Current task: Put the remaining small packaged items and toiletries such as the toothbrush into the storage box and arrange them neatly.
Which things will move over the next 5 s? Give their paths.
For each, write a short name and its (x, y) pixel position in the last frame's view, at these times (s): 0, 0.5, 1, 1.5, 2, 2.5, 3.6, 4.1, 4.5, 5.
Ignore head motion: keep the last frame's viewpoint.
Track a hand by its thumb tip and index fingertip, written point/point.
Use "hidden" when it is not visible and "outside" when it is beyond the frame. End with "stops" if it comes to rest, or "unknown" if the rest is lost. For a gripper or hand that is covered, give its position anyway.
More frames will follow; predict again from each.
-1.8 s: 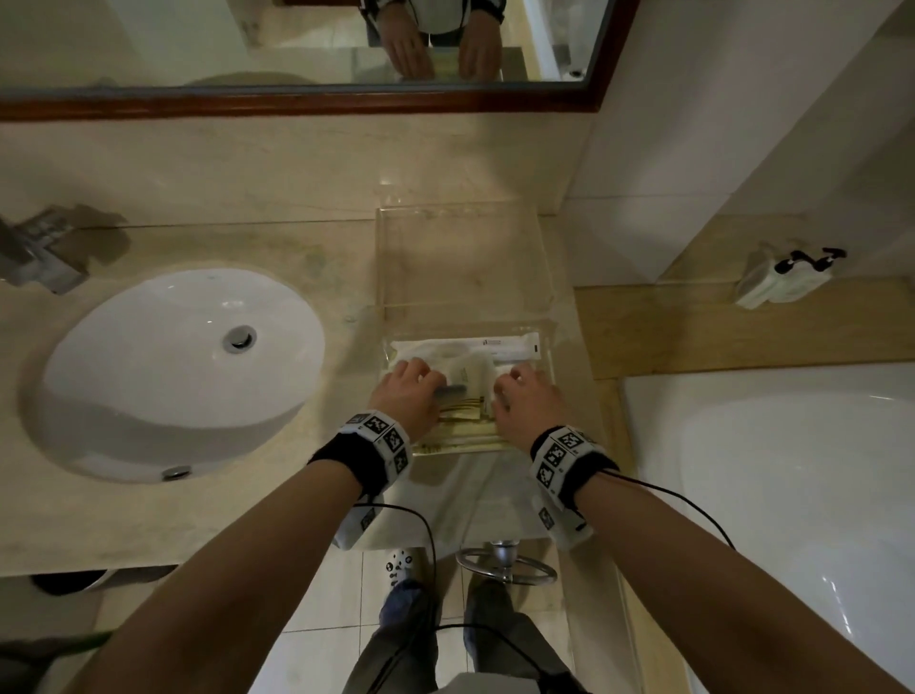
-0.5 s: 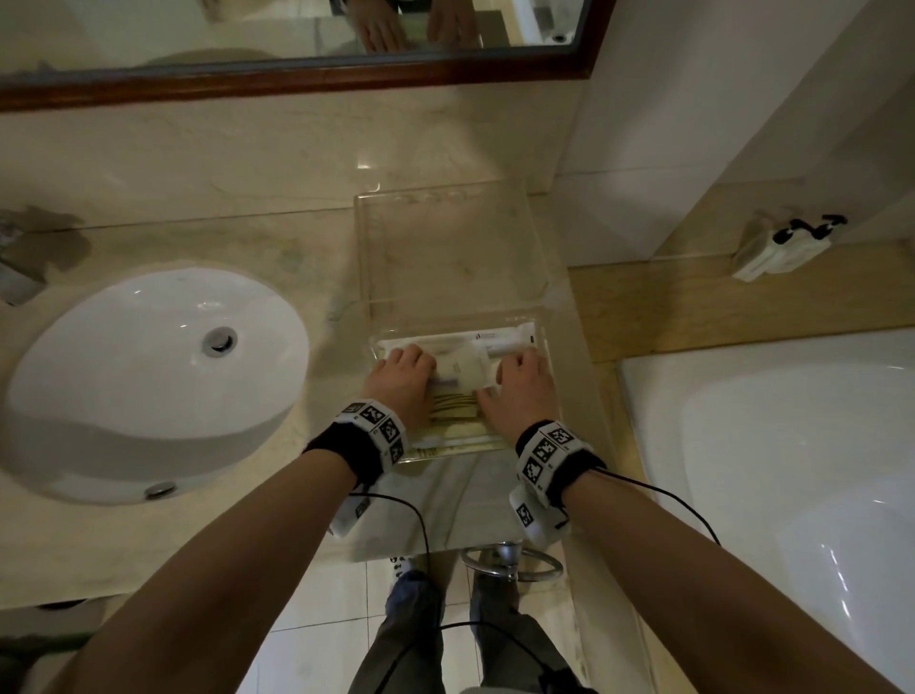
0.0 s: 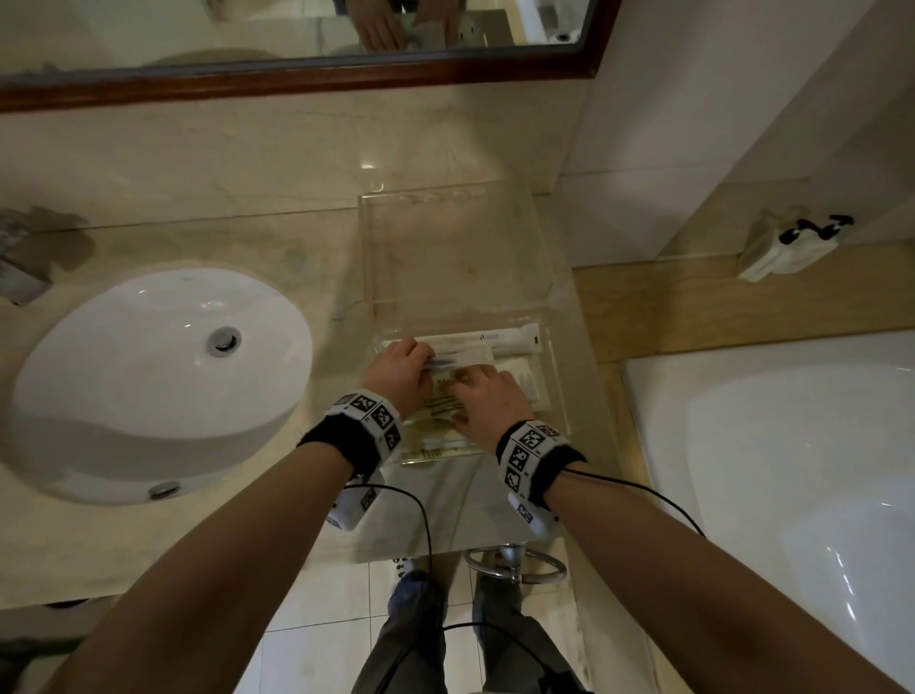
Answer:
razor in translucent packet: (449, 359) (444, 365) (440, 382) (440, 383) (440, 388) (440, 388) (446, 375) (442, 383) (436, 382) (446, 386)
left hand: (425, 369)/(427, 352) (420, 385)/(419, 355) (409, 398)/(411, 356) (430, 400)/(418, 357) (408, 354)/(414, 335) (432, 379)/(414, 357) (416, 383)/(410, 369) (424, 386)/(410, 382) (421, 386)/(410, 380) (434, 374)/(428, 370)
right hand: (452, 415)/(445, 386) (488, 377)/(493, 373) (482, 378)/(484, 368) (490, 368)/(491, 358) (513, 349)/(505, 333) (477, 364)/(486, 344) (491, 377)/(483, 374) (476, 377)/(465, 365) (455, 382)/(448, 382) (498, 371)/(496, 363)

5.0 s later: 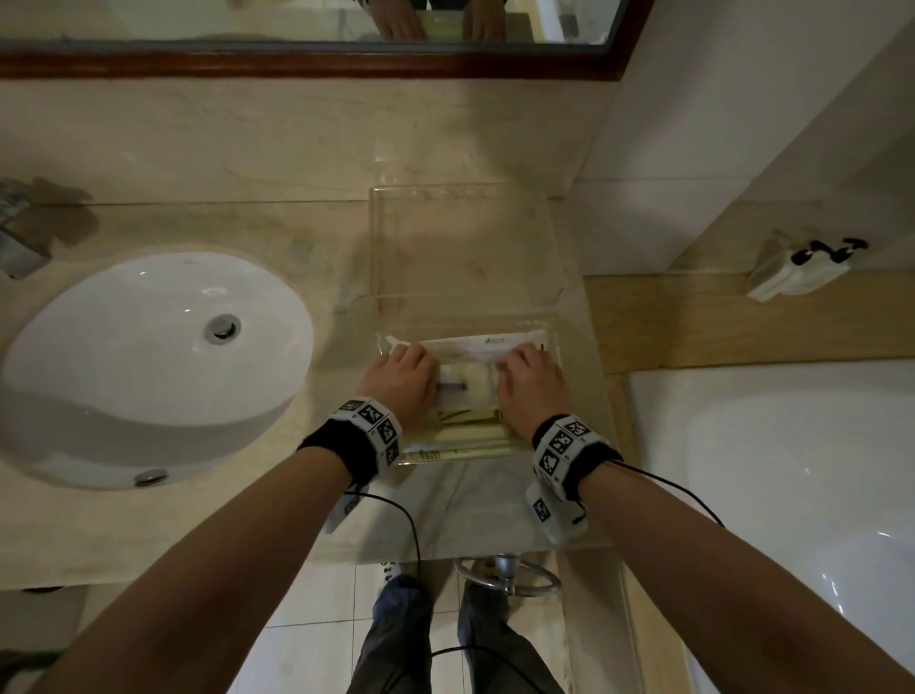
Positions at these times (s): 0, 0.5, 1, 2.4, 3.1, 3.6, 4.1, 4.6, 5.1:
small packet of cotton swabs: (504, 384) (504, 384) (509, 383) (518, 383) (532, 397) stops
left hand: (438, 373)/(431, 369) (431, 361)/(426, 348) (462, 384)/(463, 371) (466, 397)/(466, 373) (440, 439)/(436, 425) (444, 424)/(433, 419) (473, 430)/(446, 362) (482, 398)/(443, 343) (479, 413)/(439, 357)
right hand: (503, 374)/(501, 366) (522, 365)/(513, 357) (494, 405)/(504, 376) (515, 388)/(519, 366) (505, 439)/(507, 435) (507, 428)/(510, 424) (489, 395)/(512, 345) (478, 388)/(506, 338) (480, 399)/(498, 347)

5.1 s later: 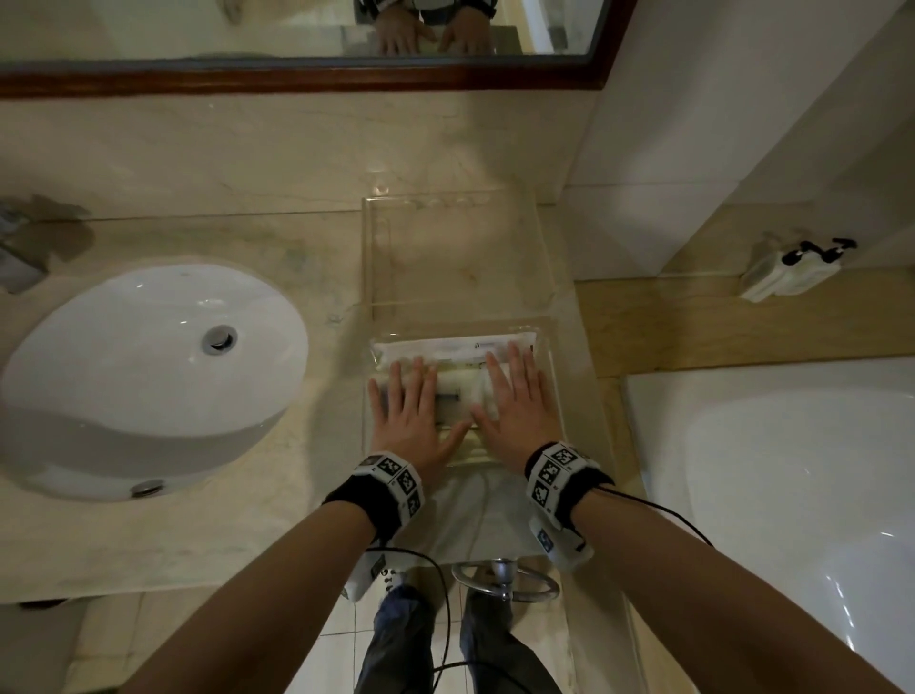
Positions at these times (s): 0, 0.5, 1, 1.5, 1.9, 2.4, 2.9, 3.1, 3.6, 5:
clear plastic storage tray: (459, 396) (459, 396) (457, 402) (460, 370) (457, 346) (453, 344) (452, 323) (452, 317) (448, 257) (452, 251)
left hand: (471, 418)/(431, 363) (471, 419)/(429, 364) (367, 413)/(360, 432) (365, 384)/(366, 396) (370, 361)/(366, 378) (366, 350)/(363, 366) (366, 326)/(364, 347) (369, 328)/(368, 346) (372, 276)/(357, 277) (359, 305)/(372, 313)
right hand: (472, 404)/(491, 352) (472, 403)/(490, 358) (551, 399)/(554, 396) (554, 375)/(550, 380) (548, 340)/(545, 345) (543, 351)/(540, 356) (540, 331)/(539, 337) (543, 321)/(541, 324) (545, 273)/(558, 269) (550, 309)/(543, 314)

